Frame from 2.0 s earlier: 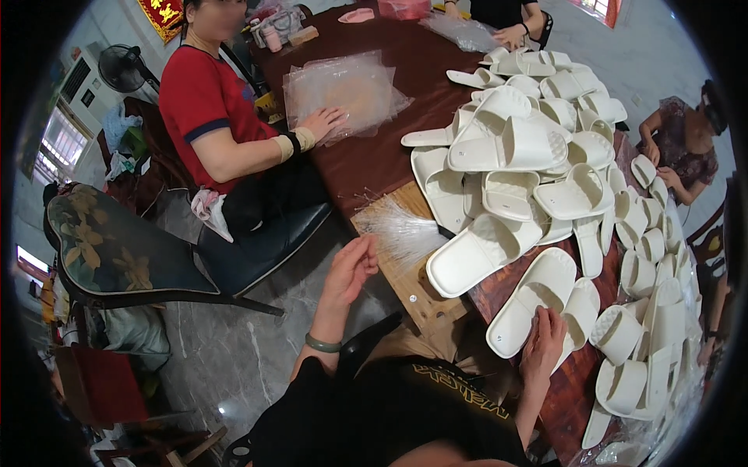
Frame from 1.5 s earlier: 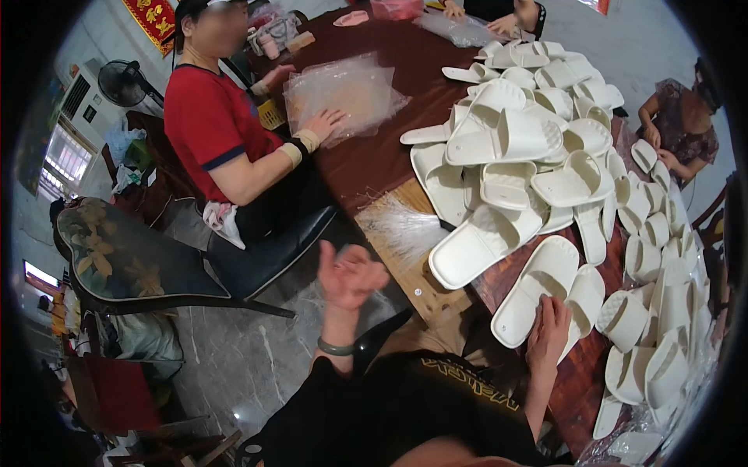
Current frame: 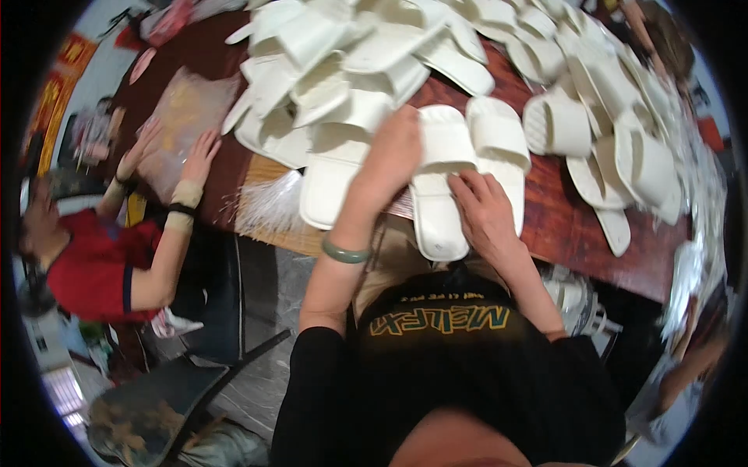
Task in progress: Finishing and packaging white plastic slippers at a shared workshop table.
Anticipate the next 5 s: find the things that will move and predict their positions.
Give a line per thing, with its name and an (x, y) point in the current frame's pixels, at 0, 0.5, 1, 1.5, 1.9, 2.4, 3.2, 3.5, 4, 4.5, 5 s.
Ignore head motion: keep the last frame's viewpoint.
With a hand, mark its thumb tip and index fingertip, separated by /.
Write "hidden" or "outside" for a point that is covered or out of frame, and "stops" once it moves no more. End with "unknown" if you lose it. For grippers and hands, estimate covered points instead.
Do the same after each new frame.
white plastic slipper: (442, 181) (442, 181) (442, 181) (445, 188) (444, 191) (447, 188) (456, 205) stops
white plastic slipper: (500, 158) (500, 158) (500, 158) (500, 158) (500, 158) (500, 158) (500, 158) (500, 158) (505, 176) (515, 188) (513, 180)
left hand: (418, 116)/(417, 117) (424, 113)/(409, 123) (425, 125)/(411, 133) (402, 122)/(407, 117) (464, 107)/(445, 110) (440, 93)/(444, 99) (498, 111)/(499, 116) (484, 114)/(481, 116) (481, 114)/(484, 118) (510, 138)/(512, 135) (495, 104)/(496, 104)
right hand: (466, 201)/(456, 178) (474, 212)/(466, 185) (472, 215)/(466, 189) (453, 208)/(453, 192) (451, 206)/(448, 176) (455, 211)/(452, 182) (545, 218)/(525, 225) (515, 224)/(504, 242) (507, 167)/(510, 173) (522, 175)/(521, 174) (525, 135)/(527, 130)

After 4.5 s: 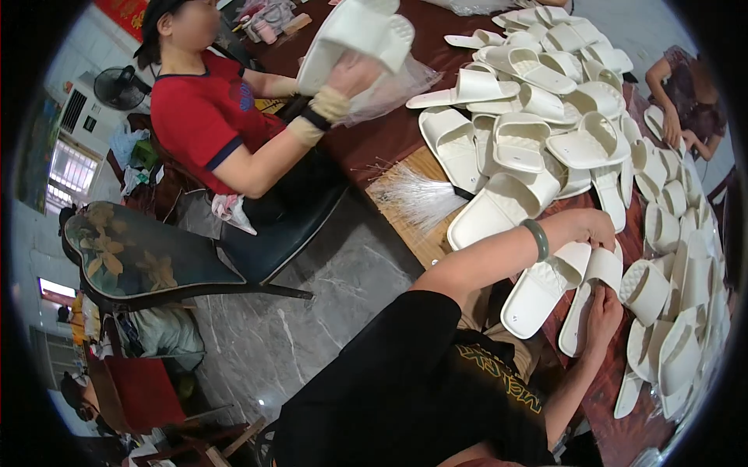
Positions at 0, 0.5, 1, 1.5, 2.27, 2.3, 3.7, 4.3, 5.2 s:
left hand: (608, 254)/(609, 252) (616, 219)/(616, 220) (618, 226)/(621, 230) (619, 213)/(619, 216) (620, 216)/(620, 218) (620, 217)/(621, 219) (623, 224)/(626, 223) stops
right hand: (602, 287)/(601, 287) (626, 255)/(628, 252) (618, 240)/(629, 230) (619, 240)/(622, 235) (629, 239)/(626, 233) (628, 239)/(625, 232) (623, 240)/(619, 237) stops

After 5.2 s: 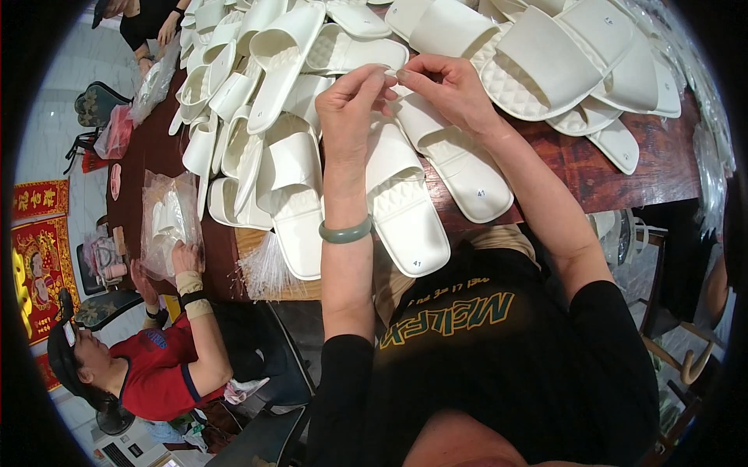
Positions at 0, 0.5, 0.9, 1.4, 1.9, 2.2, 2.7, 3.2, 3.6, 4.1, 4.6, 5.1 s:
white plastic slipper: (402, 195) (402, 195) (402, 195) (402, 195) (402, 195) (402, 195) (402, 195) (402, 195) (375, 168) (186, 146) hidden hidden
white plastic slipper: (455, 154) (455, 154) (455, 154) (455, 154) (455, 154) (455, 154) (455, 154) (455, 154) (435, 158) (249, 132) hidden hidden
white plastic slipper: (453, 35) (453, 35) (453, 35) (453, 35) (453, 35) (453, 35) (453, 35) (453, 35) (453, 35) (453, 35) (453, 35) (442, 48)
right hand: (405, 76)/(401, 78) (404, 77)/(401, 80) (404, 77)/(401, 81) (405, 77)/(405, 80) (404, 76)/(403, 80) (404, 76)/(403, 80) (404, 58)/(394, 52) (425, 35)/(401, 43) (441, 42)/(416, 48) (407, 78)/(402, 84) (363, 198)/(368, 188) (445, 186)/(444, 168)

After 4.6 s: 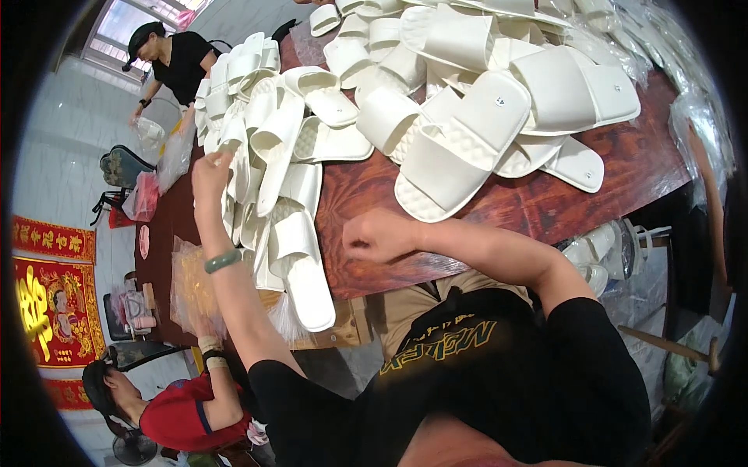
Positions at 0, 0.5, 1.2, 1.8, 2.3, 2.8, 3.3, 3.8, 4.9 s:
white plastic slipper: (462, 146) (462, 146) (422, 239) (405, 243) (367, 244) (359, 251) stops
white plastic slipper: (395, 124) (399, 126) (399, 182) (390, 183) (414, 188) (411, 193) stops
thin clear plastic tie: hidden hidden hidden hidden hidden (360, 270) (377, 256) (402, 263) (395, 244)
left hand: (227, 152)/(216, 151) (392, 143)/(364, 120) (351, 190)/(376, 157) (423, 280)/(422, 255) (340, 239)/(322, 215) (312, 276)/(331, 230) (367, 272)/(363, 245) (381, 266)/(398, 262) (366, 247)/(382, 233)
right hand: (351, 255)/(356, 247) (406, 240)/(398, 226) (419, 230)/(419, 210) (414, 210)/(400, 203) (390, 215)/(388, 187) (375, 271)/(365, 262) (384, 253)/(390, 246) (411, 264)/(410, 255) (405, 264)/(398, 288)

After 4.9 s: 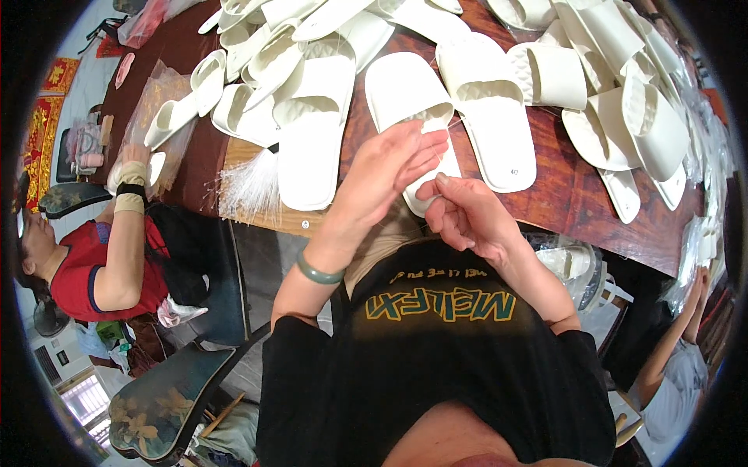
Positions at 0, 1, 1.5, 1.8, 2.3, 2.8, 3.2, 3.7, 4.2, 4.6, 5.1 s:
thin clear plastic tie: (445, 146) (449, 134) (451, 128) (455, 118) (454, 124) (453, 131) (452, 128) (456, 124) hidden hidden hidden
left hand: (412, 131)/(429, 127) (405, 67)/(393, 66) (418, 53)/(395, 51) (412, 47)/(400, 48) (409, 61)/(401, 60) (412, 46)/(408, 48) (412, 43)/(409, 44) (446, 27)/(450, 31) (466, 33)/(462, 55) (473, 47)/(469, 55) (467, 50)/(469, 51)
right hand: (445, 174)/(424, 199) (417, 159)/(396, 178) (469, 158)/(445, 165) (442, 148)/(423, 157) (425, 139)/(404, 145) (466, 164)/(451, 168) (497, 192)/(488, 172) (483, 171)/(472, 150) (493, 114)/(484, 99) (480, 107)/(472, 93) (476, 108)/(468, 97)

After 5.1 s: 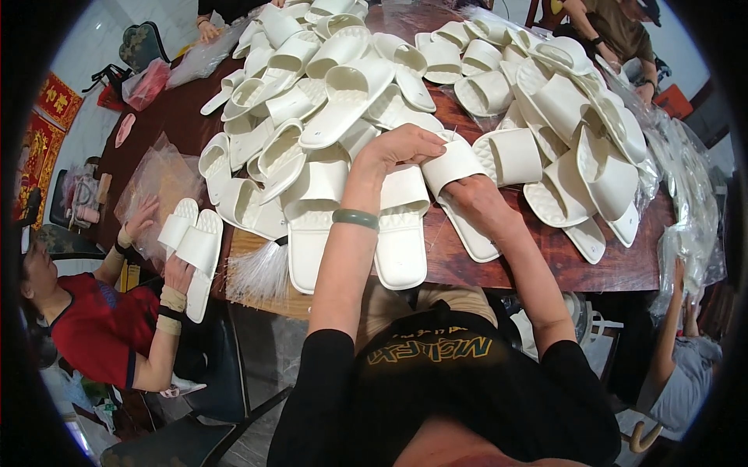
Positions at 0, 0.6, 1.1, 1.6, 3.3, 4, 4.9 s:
white plastic slipper: (463, 193) (460, 197) (453, 206) stops
thin clear plastic tie: hidden hidden (413, 127) (430, 132) (436, 127) stops
left hand: (445, 149)/(447, 148) (431, 139)/(427, 144) (414, 115)/(414, 116) (427, 130)/(428, 129) (430, 124)/(432, 118) (430, 125)/(433, 119) (432, 126)/(435, 126)
right hand: (455, 199)/(448, 190) (443, 206)/(443, 195) (417, 141)/(416, 129) (433, 143)/(424, 137) (444, 133)/(438, 132) stops

